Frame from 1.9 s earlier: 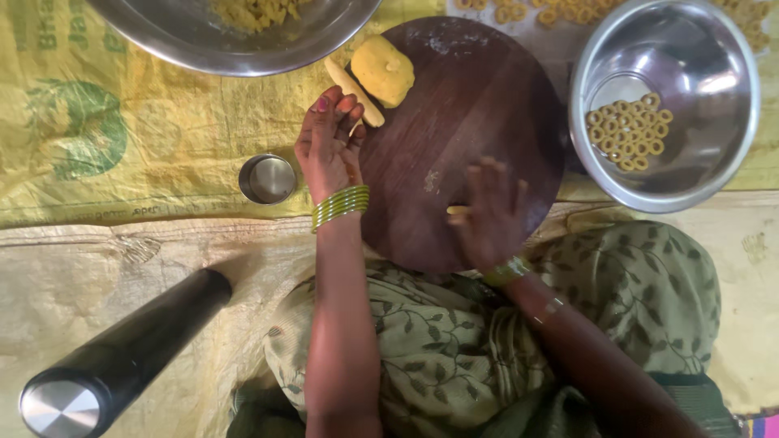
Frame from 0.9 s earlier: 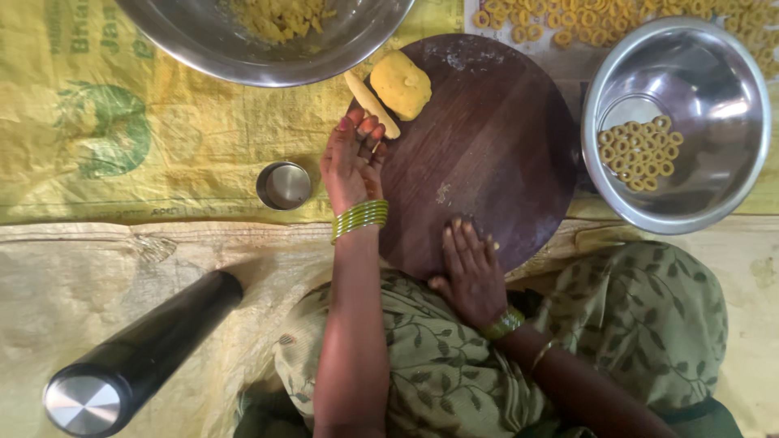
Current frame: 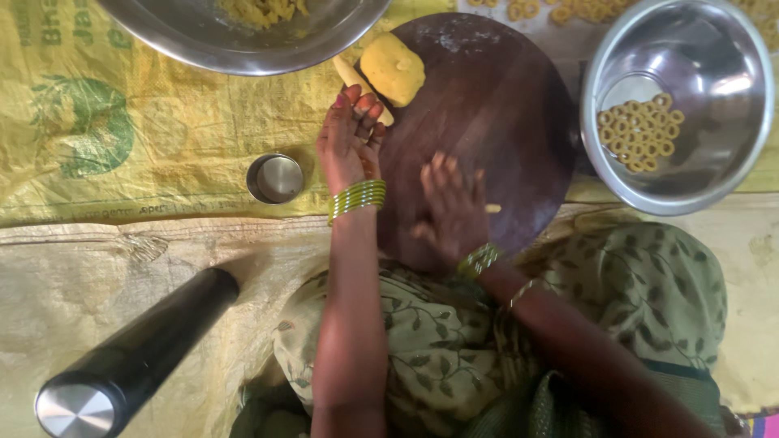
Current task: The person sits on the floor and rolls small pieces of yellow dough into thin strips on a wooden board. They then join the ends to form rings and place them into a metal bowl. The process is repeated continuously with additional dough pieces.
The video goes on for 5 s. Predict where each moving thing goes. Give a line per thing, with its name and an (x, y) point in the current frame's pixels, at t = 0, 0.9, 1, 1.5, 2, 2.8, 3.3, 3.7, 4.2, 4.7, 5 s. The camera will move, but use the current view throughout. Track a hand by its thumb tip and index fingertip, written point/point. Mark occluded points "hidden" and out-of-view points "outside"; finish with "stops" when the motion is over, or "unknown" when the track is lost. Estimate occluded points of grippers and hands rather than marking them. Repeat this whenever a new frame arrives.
thin yellow dough strip: (472, 208) (455, 166) (458, 149) (462, 217) (462, 224) (461, 217) (469, 145) (462, 205) (462, 208) (454, 188) (460, 173)
left hand: (336, 101)/(354, 90) (333, 93)/(354, 83) (331, 93)/(352, 81) (329, 98)/(349, 89) (324, 104)/(344, 89) (326, 102)/(346, 91) (333, 98)/(352, 90) (357, 102)/(365, 88) (392, 177)/(384, 171) (396, 211)/(388, 199) (397, 207)/(389, 195)
right hand: (408, 230)/(429, 168) (446, 124)/(487, 77) (439, 94)/(487, 41) (425, 239)/(450, 180) (461, 276)/(484, 217) (443, 272)/(461, 211) (461, 136)/(497, 83) (449, 251)/(461, 198) (471, 270)/(485, 209) (461, 245)/(471, 181) (463, 217)/(474, 158)

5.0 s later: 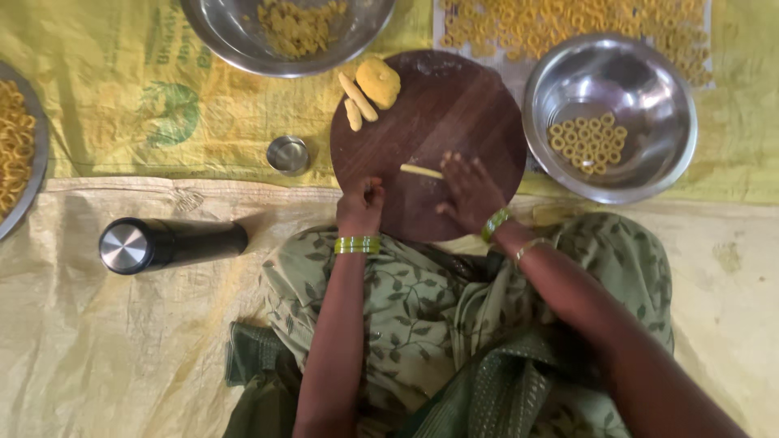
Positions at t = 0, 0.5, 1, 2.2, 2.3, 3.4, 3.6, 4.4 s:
thin yellow dough strip: (433, 174) (428, 193) (435, 163) (435, 187) (438, 167) (435, 196) (442, 194) (441, 200)
left hand: (380, 188)/(376, 181) (380, 188)/(376, 181) (390, 194)/(389, 186) (394, 192)/(391, 186) (393, 194)/(390, 187) (393, 210)/(366, 169) (397, 201)/(367, 166) (402, 217)/(377, 186)
right hand: (436, 209)/(445, 164) (434, 244)/(439, 195) (442, 200)/(451, 150) (450, 219)/(463, 175) (449, 193)/(467, 149) (458, 236)/(463, 189) (460, 225)/(474, 178) (455, 251)/(472, 208)

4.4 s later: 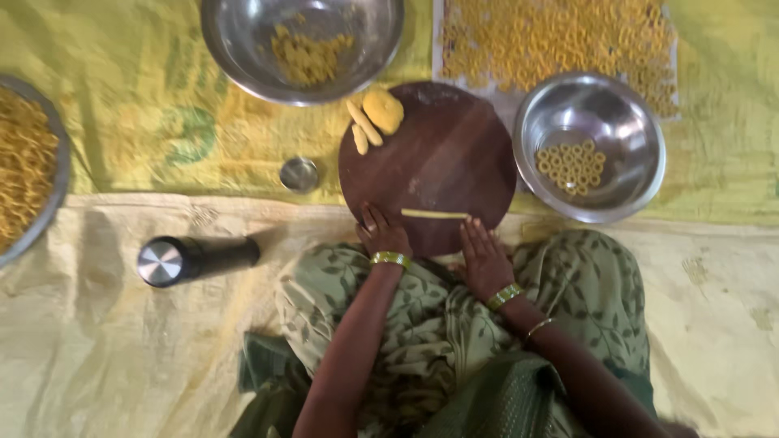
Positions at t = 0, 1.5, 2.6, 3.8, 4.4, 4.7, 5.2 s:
thin yellow dough strip: (437, 215) (432, 185) (421, 201) (423, 185) (419, 186) (422, 203) (420, 204)
left hand: (400, 230)/(377, 202) (388, 231)/(385, 202) (391, 228)/(374, 202) (382, 226)/(372, 203) (384, 229)/(375, 207) (383, 228)/(376, 206) (393, 231)/(377, 207)
right hand: (450, 262)/(465, 223) (413, 209)/(427, 167) (401, 242)/(398, 197) (390, 208)/(394, 167) (386, 203)/(384, 170) (390, 235)/(382, 201) (390, 235)/(380, 201)

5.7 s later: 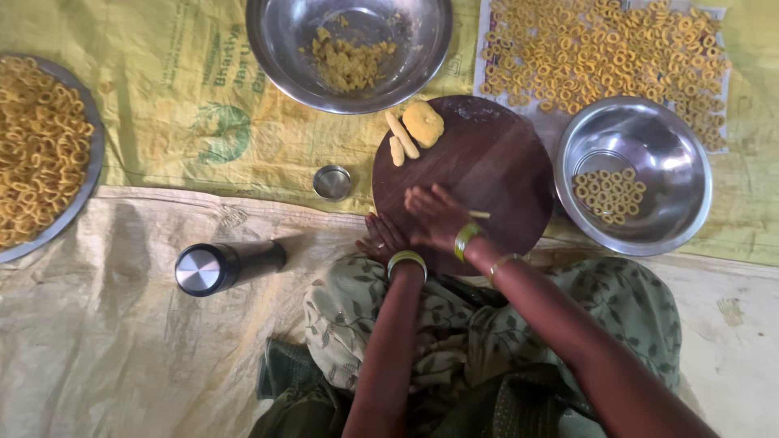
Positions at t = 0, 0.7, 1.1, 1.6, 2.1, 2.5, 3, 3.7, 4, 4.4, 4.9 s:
thin yellow dough strip: (453, 212) (451, 193) (448, 217) (448, 196) (451, 191) (449, 214) (450, 209) (451, 187) (451, 199) (454, 184) (453, 207)
right hand: (414, 238)/(410, 200) (438, 179)/(449, 139) (427, 256)/(424, 218) (416, 220)/(418, 180) (421, 208)/(423, 169) (423, 248)/(416, 211) (427, 241)/(421, 205) (437, 212)/(442, 173) (439, 239)/(438, 196) (440, 208)/(449, 169) (451, 252)/(454, 211)

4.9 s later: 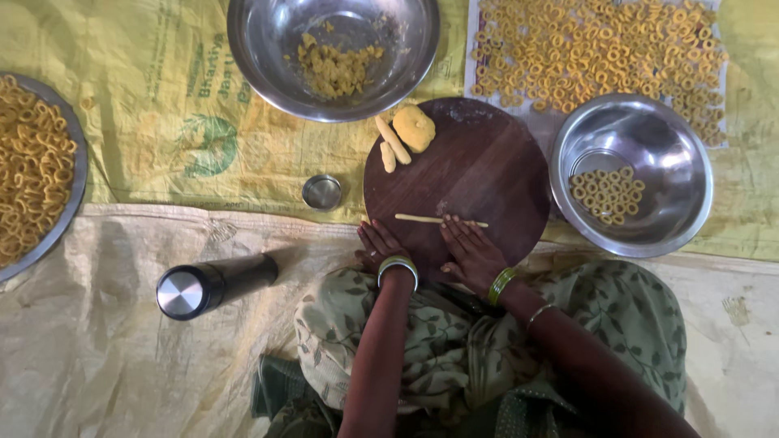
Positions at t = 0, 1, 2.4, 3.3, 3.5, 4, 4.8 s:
thin yellow dough strip: (442, 220) (440, 201) (442, 223) (443, 202) (441, 214) (445, 235) (448, 242)
left hand: (391, 246)/(373, 221) (389, 244)/(371, 218) (392, 246)/(372, 221) (396, 245)/(374, 219) (405, 240)/(374, 219) (397, 245)/(377, 219) (435, 239)/(435, 231)
right hand: (441, 267)/(443, 224) (441, 229)/(447, 188) (420, 265)/(423, 220) (414, 224)/(416, 186) (417, 247)/(416, 209) (458, 244)/(457, 228) (457, 249)/(458, 241)

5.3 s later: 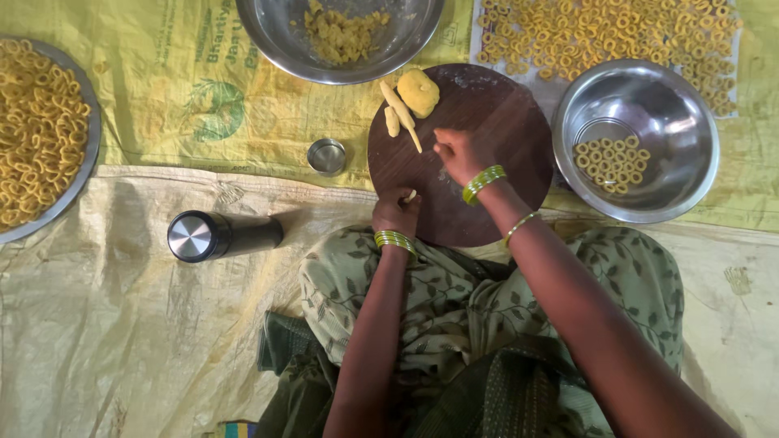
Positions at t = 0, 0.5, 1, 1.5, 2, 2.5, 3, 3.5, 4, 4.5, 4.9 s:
thin yellow dough strip: (410, 196) (434, 195) (444, 200) (455, 206) (467, 202) (448, 199) (452, 173) (467, 175) hidden hidden hidden
left hand: (417, 199)/(409, 193) (423, 188)/(422, 183) (426, 191)/(425, 186) (441, 199)/(432, 193) (445, 199)/(442, 180) (409, 198)/(411, 185) (408, 195)/(407, 184) (409, 195)/(409, 186) (411, 198)/(411, 188) (436, 220)/(384, 182) (417, 225)/(389, 187)
right hand: (435, 149)/(435, 133) (452, 219)/(448, 199) (458, 207)/(454, 199) (470, 211)/(466, 203) (484, 206)/(485, 192) (449, 232)/(455, 194) (440, 206)/(454, 167) (454, 187)/(475, 146) (435, 207)/(451, 165) (428, 215)/(440, 173) (428, 219)/(437, 178)

